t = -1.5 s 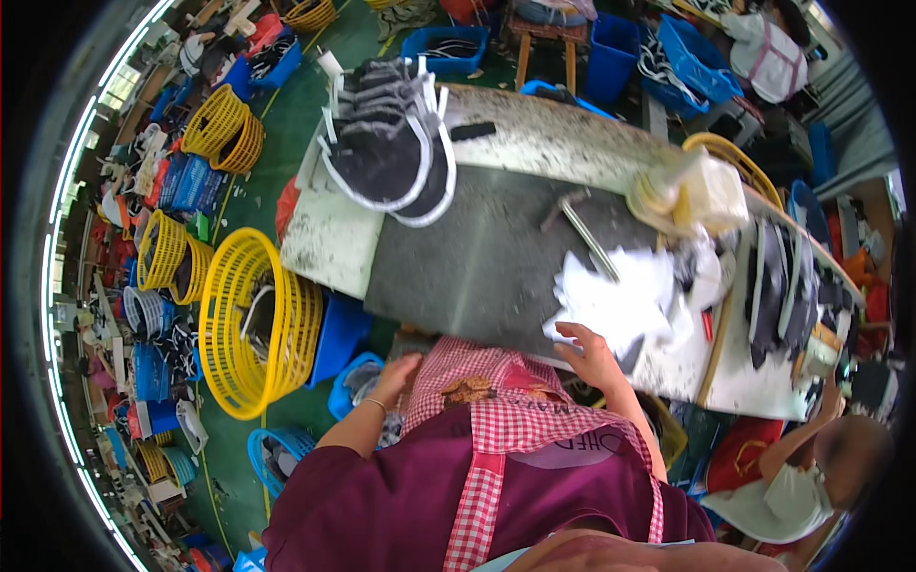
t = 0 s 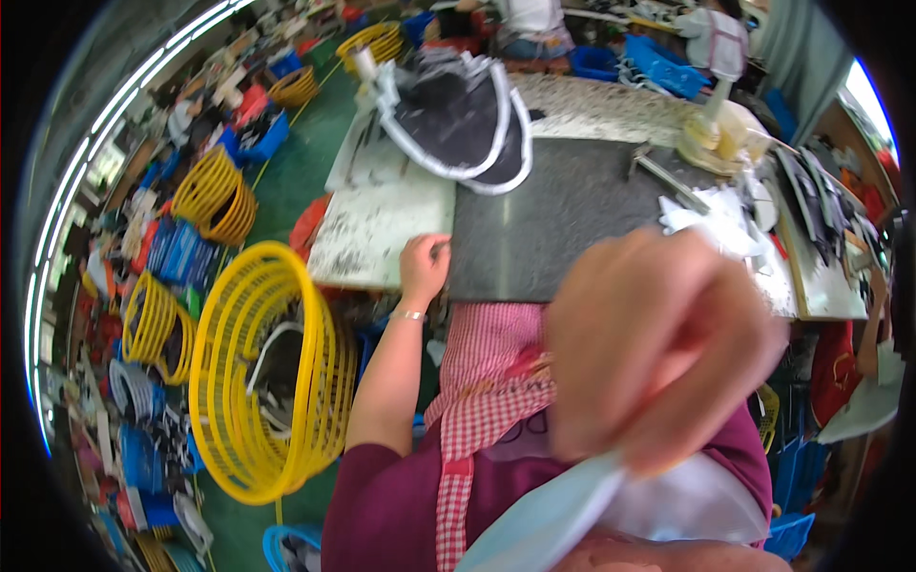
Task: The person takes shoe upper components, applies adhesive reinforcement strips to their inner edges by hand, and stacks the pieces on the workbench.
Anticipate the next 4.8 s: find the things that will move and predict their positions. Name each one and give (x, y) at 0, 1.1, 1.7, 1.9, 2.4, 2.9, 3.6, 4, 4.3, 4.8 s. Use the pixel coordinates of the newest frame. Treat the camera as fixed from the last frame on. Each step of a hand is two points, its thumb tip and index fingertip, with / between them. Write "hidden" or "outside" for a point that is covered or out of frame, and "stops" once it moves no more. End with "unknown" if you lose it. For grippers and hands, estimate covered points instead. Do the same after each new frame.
black shoe upper with white trim: (447, 129) (447, 129) (403, 132) (387, 125) (398, 120) (404, 121) (395, 132) (441, 147) (548, 237) (576, 233)
left hand: (446, 250)/(447, 244) (379, 131)/(372, 122) (350, 98)/(366, 100) (334, 106)/(351, 107) (235, 232)/(238, 222) (238, 391)/(235, 388) (368, 124)/(344, 110) (405, 114)/(402, 101) (506, 203)/(485, 171) (501, 219)/(480, 176)
right hand: (561, 446)/(529, 443) (495, 122)/(534, 82) (435, 98)/(467, 75) (415, 105)/(463, 75) (422, 118)/(435, 87) (424, 120)/(477, 88) (441, 89)/(435, 95) (485, 98)/(487, 96) (646, 147)/(653, 130) (765, 334)/(760, 330)

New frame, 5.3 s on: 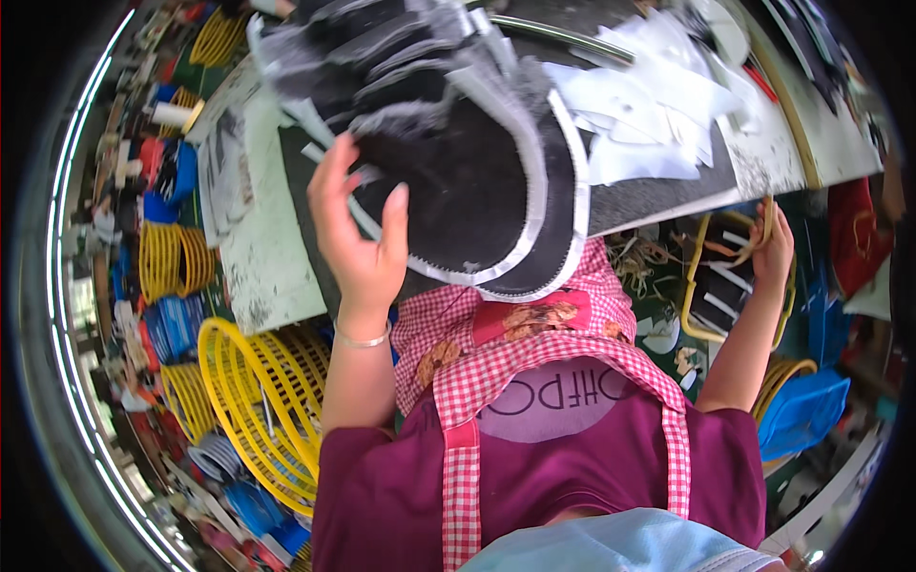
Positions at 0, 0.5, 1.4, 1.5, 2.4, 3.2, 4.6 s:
black shoe upper with white trim: (451, 186) (459, 179) (517, 275) (519, 273) (518, 267) (520, 260) (303, 222)
white adhesive strip with tan backing: (756, 240) (727, 248) (497, 209) (497, 208) (549, 200) (542, 198) (725, 137)
left hand: (402, 188)/(344, 141) (362, 159)/(345, 138) (489, 220)/(491, 180) (488, 227)/(491, 183) (508, 217)/(504, 179) (507, 219)/(514, 176) (427, 179)/(425, 153)
right hand: (773, 208)/(765, 196) (766, 203)/(757, 199) (509, 204)/(517, 194) (509, 208)/(522, 198) (555, 208)/(573, 185) (551, 210)/(557, 196) (764, 6)/outside

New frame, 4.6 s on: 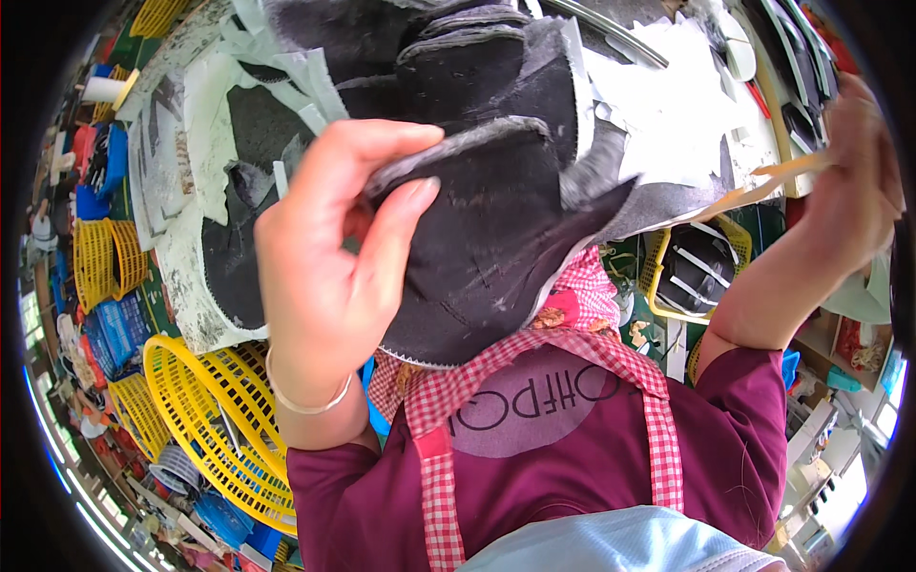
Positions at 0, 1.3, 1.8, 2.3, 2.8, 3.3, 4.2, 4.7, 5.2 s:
black shoe upper with white trim: (472, 243) (510, 248) (512, 270) (263, 255) (263, 255) (263, 255) (263, 255) hidden hidden
black shoe upper with white trim: (472, 79) (472, 79) (472, 79) (534, 174) (510, 233) (495, 245) (529, 246) (289, 268) (270, 238)
black shoe upper with white trim: hidden hidden hidden hidden hidden hidden hidden (511, 195) (520, 230)
white adhesive strip with tan backing: (773, 174) (532, 163) (599, 172) (660, 191) (479, 160) (463, 167) (571, 165) (637, 174) (655, 187)
left hand: (433, 178)/(435, 141) (479, 183)/(469, 147) (479, 202)/(475, 181) (462, 113)/(455, 104) (441, 177)/(450, 128) (443, 188)/(459, 138) (491, 180)/(494, 143) (188, 220)/(171, 188) (444, 182)/(461, 153)

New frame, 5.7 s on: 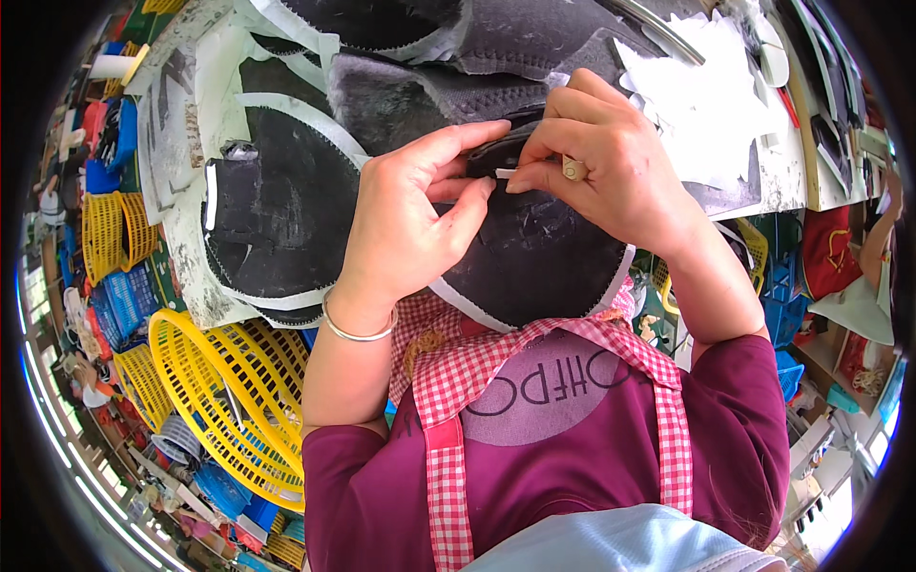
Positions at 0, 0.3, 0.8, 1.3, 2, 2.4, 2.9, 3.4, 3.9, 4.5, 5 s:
black shoe upper with white trim: (532, 250) (531, 254) (531, 254) (543, 271) (240, 224) stops
black shoe upper with white trim: (429, 103) (429, 103) (429, 103) (429, 103) (518, 220) (525, 218) (549, 247) (521, 244) (526, 245) (525, 246) (177, 144)
white adhesive strip with tan backing: (570, 169) (560, 159) (566, 172) (606, 184) (644, 133) (638, 127) (738, 181) (555, 162) (569, 148) (599, 165) (668, 179)
left hand: (483, 182)/(495, 132) (481, 172)/(493, 129) (509, 176)/(487, 153) (524, 191)/(523, 161) (469, 140)/(468, 109) (489, 147)/(471, 68) (523, 178)/(515, 68) (471, 161)/(475, 112) (494, 167)/(491, 131) (505, 176)/(499, 134) (515, 184)/(517, 92)
right hand: (527, 175)/(543, 165) (518, 172)/(542, 156) (581, 210)/(600, 184) (570, 173)/(579, 171) (584, 123)/(586, 123) (577, 98)/(576, 97) (711, 60)/(690, 70) (509, 170)/(530, 149) (519, 154)/(548, 138) (568, 170)/(588, 156) (666, 98)/(671, 97)

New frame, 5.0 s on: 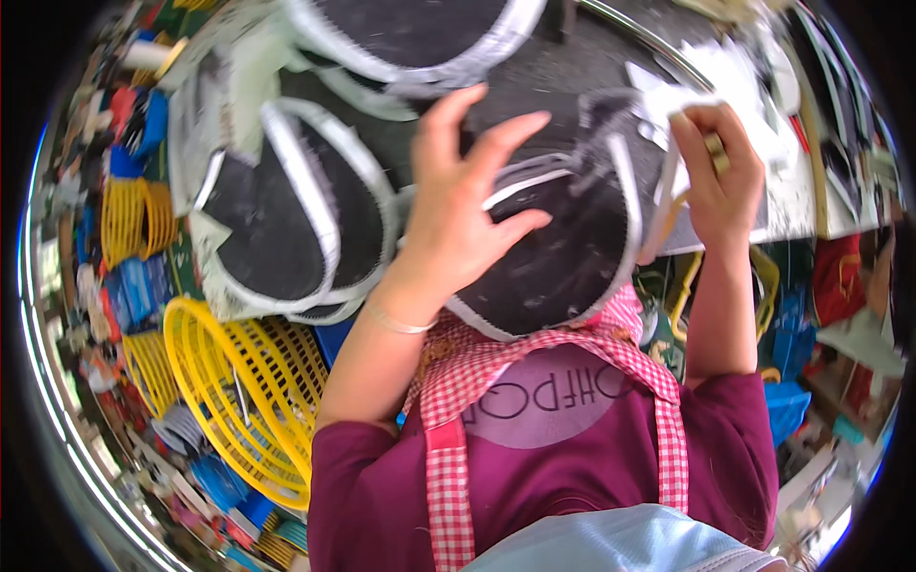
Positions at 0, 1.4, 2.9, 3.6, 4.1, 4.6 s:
black shoe upper with white trim: hidden hidden (472, 273) (480, 276) (500, 284) (460, 273)
white adhesive strip with tan backing: (673, 200) (598, 119) (502, 161) (514, 176) (566, 162) (518, 130)
left hand: (532, 201)/(536, 117) (242, 44)/(192, 27) (397, 199)/(393, 132) (438, 188)/(399, 164) (455, 197)/(447, 150) (369, 138)/(371, 82)
right hand: (672, 125)/(677, 124) outside (436, 196)/(448, 162) (487, 191)/(516, 161) (526, 170)/(536, 154) unknown

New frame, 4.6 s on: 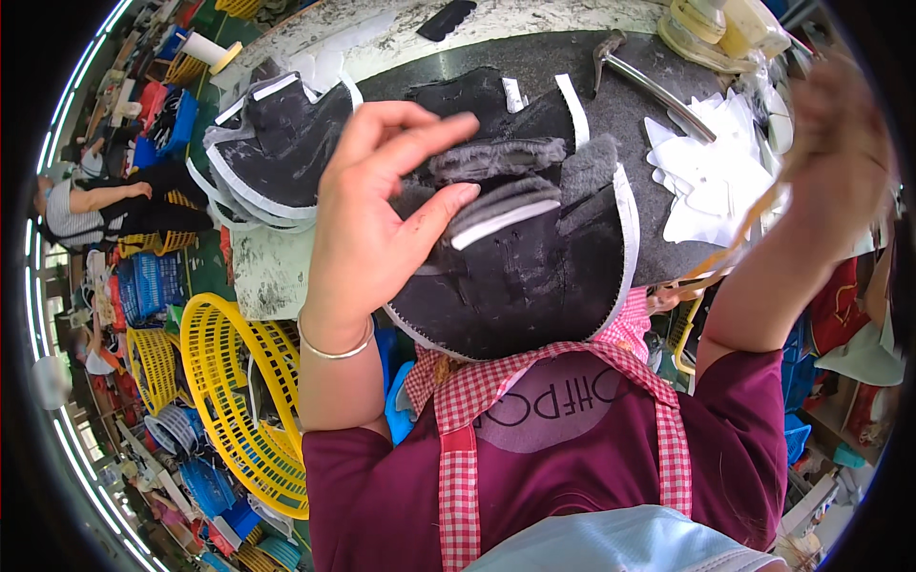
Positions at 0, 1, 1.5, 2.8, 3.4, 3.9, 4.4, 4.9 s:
black shoe upper with white trim: (515, 279) (515, 279) (515, 279) (549, 302) (264, 187) (268, 204) (273, 226) (273, 226)
black shoe upper with white trim: (498, 160) (474, 174) (480, 180) (522, 219) (280, 159) (274, 160) stops
black shoe upper with white trim: hidden hidden hidden hidden (473, 196) (408, 235) (534, 309) (531, 310)
white adhesive strip with tan backing: (567, 175) (492, 123) (525, 166) (615, 127) (668, 210) (731, 212) (573, 189) (570, 196)
left hand: (452, 168)/(462, 123) (467, 182)/(479, 132) (465, 187)/(486, 154) (526, 259)/(527, 187) (275, 91)/(263, 61) (204, 173)/(195, 104) (488, 226)/(495, 177) (495, 215)/(509, 188)

